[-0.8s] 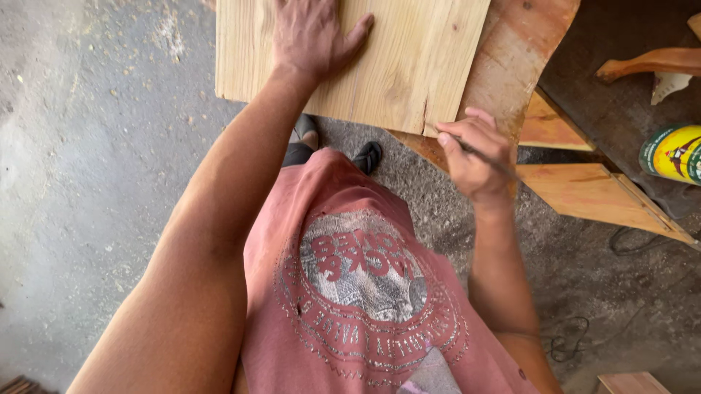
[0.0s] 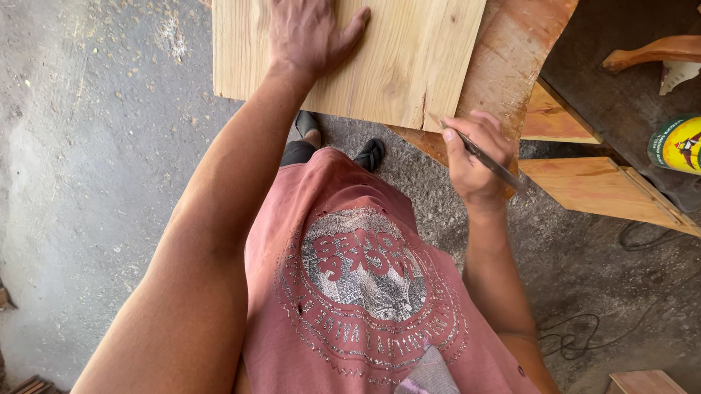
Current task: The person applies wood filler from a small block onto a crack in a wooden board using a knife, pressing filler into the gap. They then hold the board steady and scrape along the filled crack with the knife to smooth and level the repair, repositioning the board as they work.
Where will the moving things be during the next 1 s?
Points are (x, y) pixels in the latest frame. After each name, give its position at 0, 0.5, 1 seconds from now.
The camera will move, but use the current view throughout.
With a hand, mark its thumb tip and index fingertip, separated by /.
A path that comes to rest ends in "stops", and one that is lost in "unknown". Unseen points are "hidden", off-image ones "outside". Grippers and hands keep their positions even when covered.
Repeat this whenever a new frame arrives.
small knife with dark handle: (478, 152) (467, 192) (424, 236)
right hand: (449, 131)/(448, 123) (456, 160)/(459, 151) (425, 208)/(433, 204)

